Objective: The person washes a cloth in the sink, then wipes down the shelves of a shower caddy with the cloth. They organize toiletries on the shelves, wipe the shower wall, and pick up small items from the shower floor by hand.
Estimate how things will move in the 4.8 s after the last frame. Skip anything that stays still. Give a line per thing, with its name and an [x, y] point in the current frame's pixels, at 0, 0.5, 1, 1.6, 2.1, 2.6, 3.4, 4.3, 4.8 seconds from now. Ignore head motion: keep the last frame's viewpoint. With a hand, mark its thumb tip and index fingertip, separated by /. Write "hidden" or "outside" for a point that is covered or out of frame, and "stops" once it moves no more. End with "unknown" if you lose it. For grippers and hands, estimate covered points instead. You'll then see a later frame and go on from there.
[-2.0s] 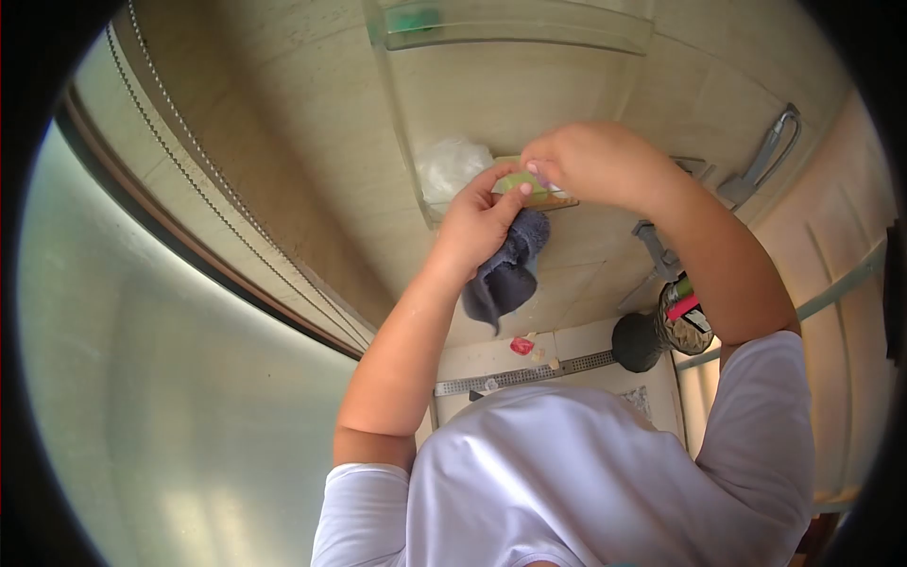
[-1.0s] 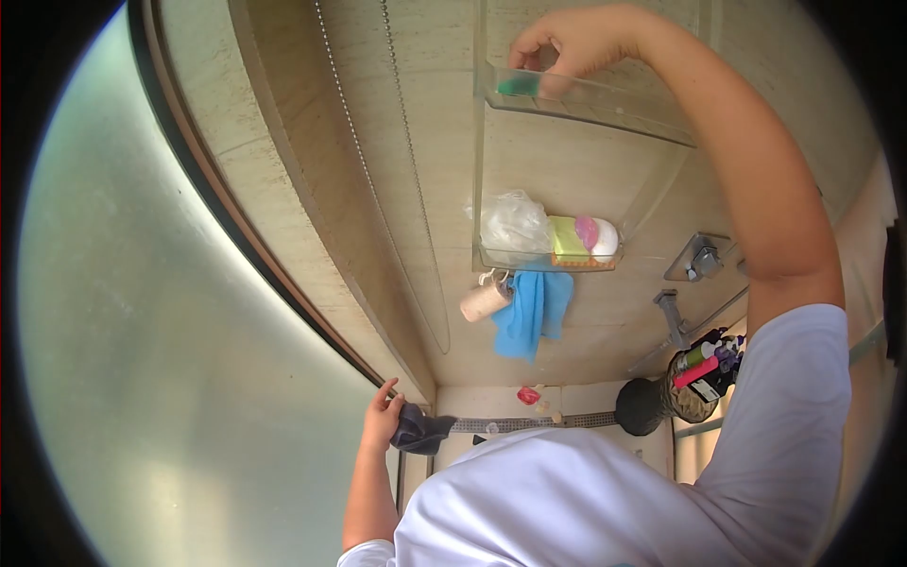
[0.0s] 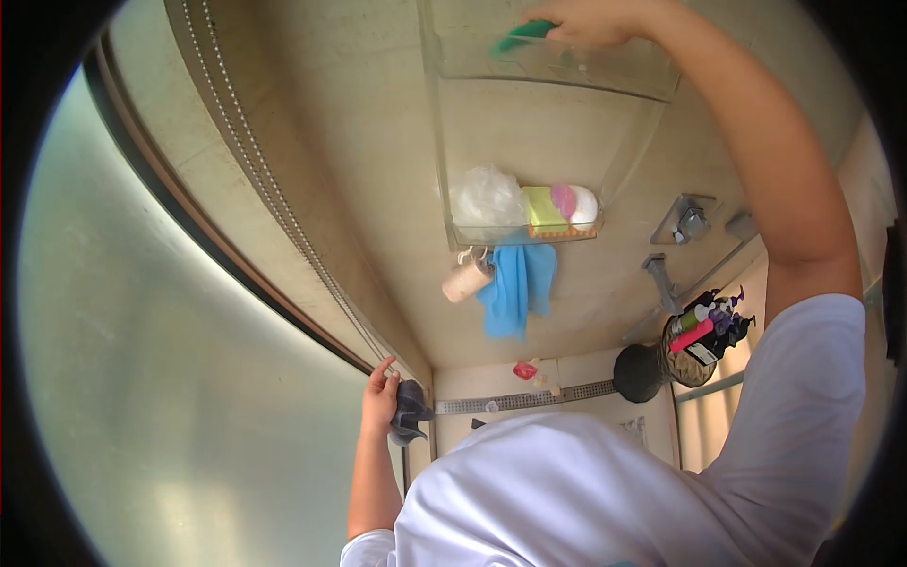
dark gray cloth: [408, 411] [430, 401] [493, 275] [506, 266] [502, 267] [500, 263] [723, 153] [622, 91] [604, 81]
green scrub brush: [530, 34] [531, 225] [518, 168] [534, 158] [518, 194] [516, 195] [517, 204] stops
left hand: [397, 373]/[395, 359] [427, 358]/[429, 344] [512, 220]/[509, 210] [517, 212]/[511, 193] [508, 201]/[508, 189] [505, 210]/[506, 204] [471, 40]/[457, 19] [492, 53]/[477, 37] [484, 55]/[474, 37]
right hand: [558, 44]/[544, 29] [527, 236]/[509, 241] [520, 179]/[528, 187] [547, 172]/[547, 147] [522, 209]/[534, 209] [529, 221]/[526, 210] unknown

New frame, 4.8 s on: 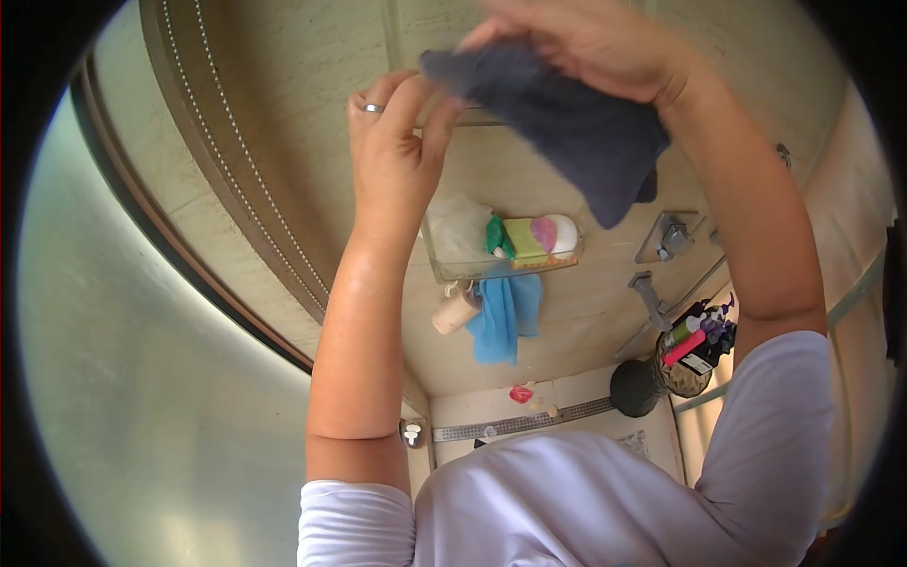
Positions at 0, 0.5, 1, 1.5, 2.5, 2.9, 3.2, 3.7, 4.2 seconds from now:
dark gray cloth: [567, 125] [522, 201] [667, 126] [639, 140] [744, 200] [549, 141] [615, 164] [646, 254] [586, 389]
left hand: [453, 102]/[443, 86] [421, 115]/[412, 75] [435, 94]/[422, 82] [425, 101]/[422, 87] [400, 488]/[401, 478] [438, 253]/[414, 219] [433, 177]/[411, 173] [423, 223]/[394, 210] [552, 414]/[554, 391]
right hand: [490, 21]/[461, 58] [487, 115]/[459, 97] [701, 126]/[715, 114] [547, 112]/[539, 82] [800, 196]/[785, 164] [434, 111]/[418, 89] [522, 119]/[506, 99] [695, 225]/[702, 222] [621, 363]/[610, 357]

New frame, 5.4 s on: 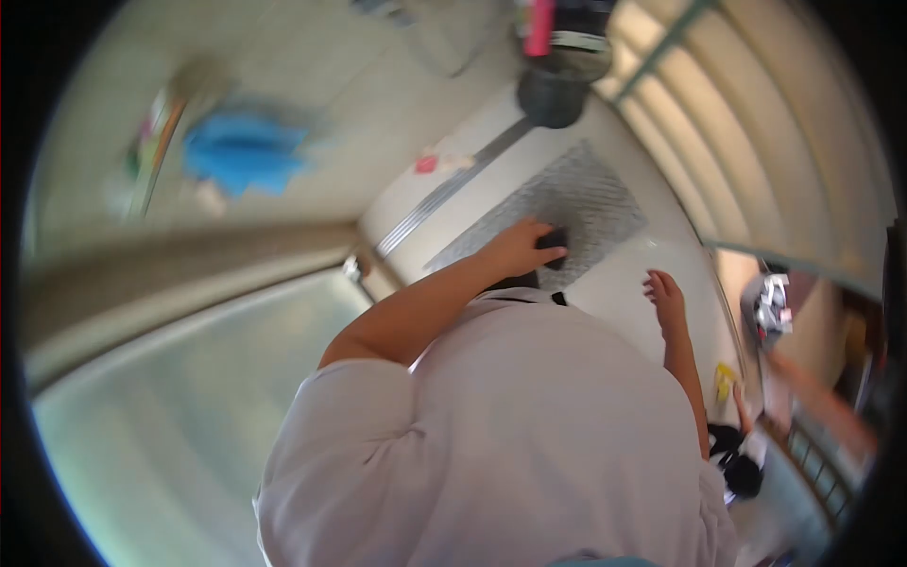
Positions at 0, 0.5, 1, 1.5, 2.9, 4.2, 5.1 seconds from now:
dark gray cloth: [553, 247] [687, 211] [779, 307] [805, 301] [557, 259] [496, 237] [501, 237]
left hand: [563, 254]/[548, 238] [691, 215]/[685, 200] [782, 304]/[783, 295] [810, 292]/[811, 294] [545, 276]/[543, 277] [493, 245]/[494, 248] [499, 243]/[501, 247]
right hand: [653, 276]/[647, 273] [685, 357]/[678, 357] [677, 416]/[673, 415] [683, 387]/[678, 386] [518, 203]/[516, 202] [425, 148]/[420, 148] [426, 164]/[415, 168]

